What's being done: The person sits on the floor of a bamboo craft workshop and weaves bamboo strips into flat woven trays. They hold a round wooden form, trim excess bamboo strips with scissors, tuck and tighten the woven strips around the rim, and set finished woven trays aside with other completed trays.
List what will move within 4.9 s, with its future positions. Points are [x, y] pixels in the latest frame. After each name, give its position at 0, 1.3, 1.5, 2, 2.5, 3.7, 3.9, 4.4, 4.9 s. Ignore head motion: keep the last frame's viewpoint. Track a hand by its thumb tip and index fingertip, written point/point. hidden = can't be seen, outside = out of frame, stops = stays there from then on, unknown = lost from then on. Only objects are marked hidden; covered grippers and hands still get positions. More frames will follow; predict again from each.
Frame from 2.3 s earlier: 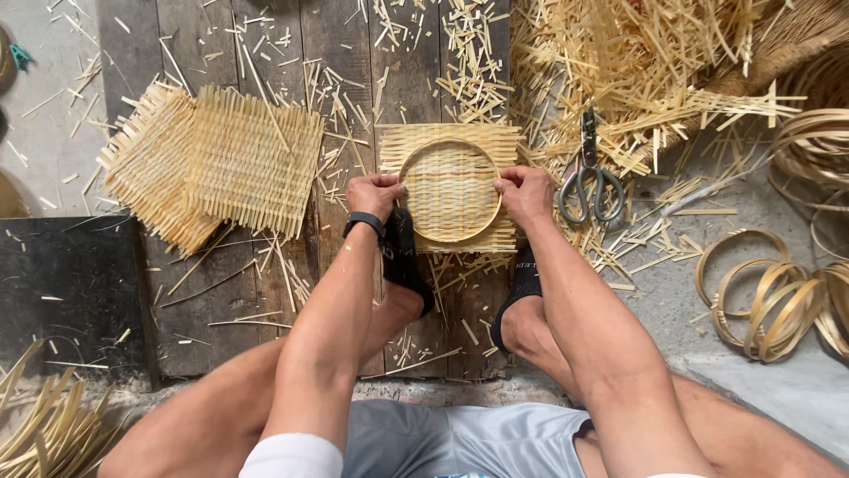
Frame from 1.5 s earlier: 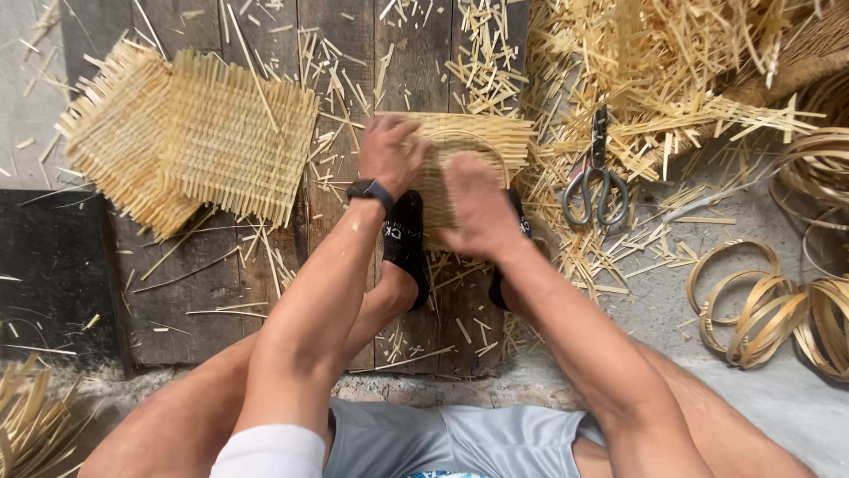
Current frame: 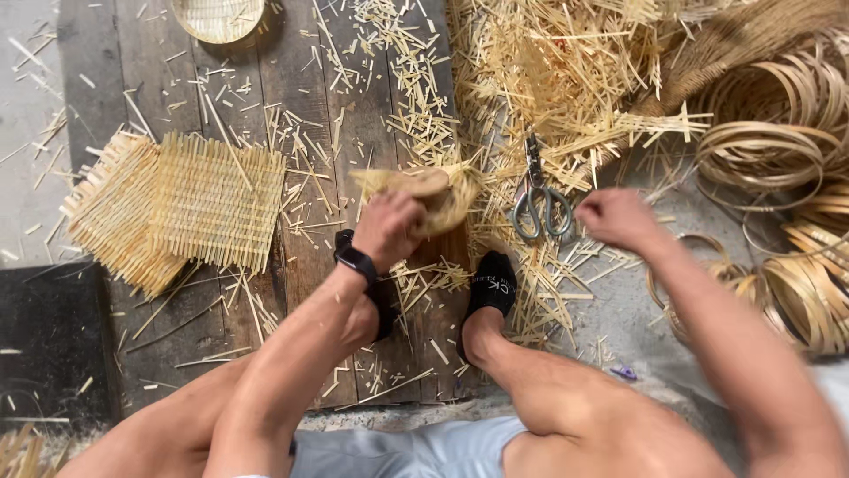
round wooden form: [427, 190] [416, 225] [417, 229] [414, 231] [417, 231] [410, 235] stops
large metal scissors: [539, 193] [493, 222] [485, 219] [479, 219] [487, 216] [481, 218] [468, 220] [470, 222] [481, 222]
woven bamboo tray mat: [422, 197] [421, 222] [420, 226] [417, 229] [417, 229] [408, 233] stops
left hand: [412, 223]/[411, 217] [445, 256]/[410, 204] [444, 261]/[416, 204] [431, 270]/[423, 209] [428, 269]/[428, 209] [429, 264]/[413, 206] [424, 273]/[422, 212] [411, 281]/[434, 224] [436, 269]/[417, 209]
right hand: [576, 212]/[579, 213] [509, 234]/[520, 226] [497, 229]/[516, 223] [503, 224]/[516, 224] [505, 216]/[516, 218] [489, 242]/[515, 216] [489, 237]/[504, 223] [498, 228]/[504, 222] [502, 225]/[510, 222]

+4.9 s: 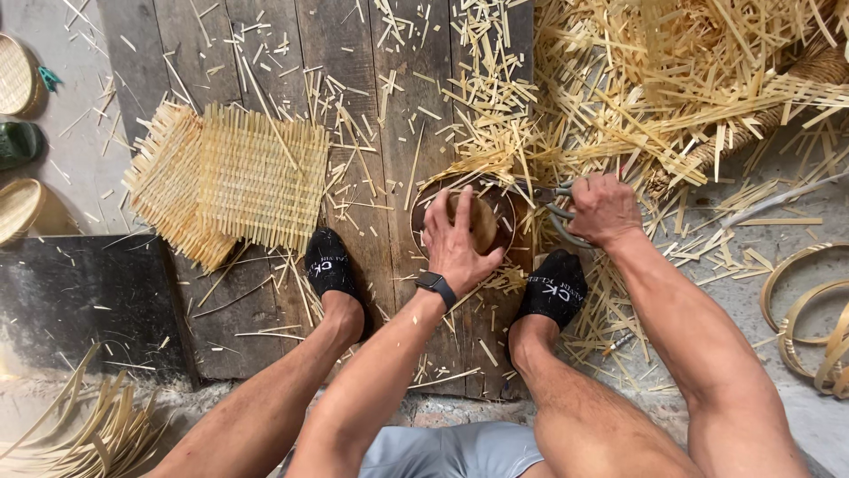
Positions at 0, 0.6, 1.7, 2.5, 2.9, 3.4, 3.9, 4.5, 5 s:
round wooden form: [464, 222] [471, 218] [476, 228] [483, 231] [481, 217] [477, 214] [484, 218] [549, 225] [476, 200]
large metal scissors: [550, 199] [540, 196] [630, 166] stops
woven bamboo tray mat: [464, 219] [471, 218] [476, 228] [483, 229] [481, 221] [474, 217] [469, 194] [364, 13] hidden
left hand: [492, 255]/[475, 189] [490, 261]/[499, 198] [452, 173]/[447, 177] [439, 221]/[433, 216] [438, 224]/[438, 221] [450, 238]/[451, 238] [446, 219]/[448, 199] [375, 134]/[378, 135] [419, 201]/[405, 184]
right hand: [576, 202]/[586, 200] [560, 203]/[582, 189] [546, 220]/[553, 213] [527, 230]/[533, 228] [528, 231]/[528, 232] [517, 234]/[525, 225] [491, 234]/[500, 214] [596, 232]/[552, 235] [518, 213]/[509, 218]

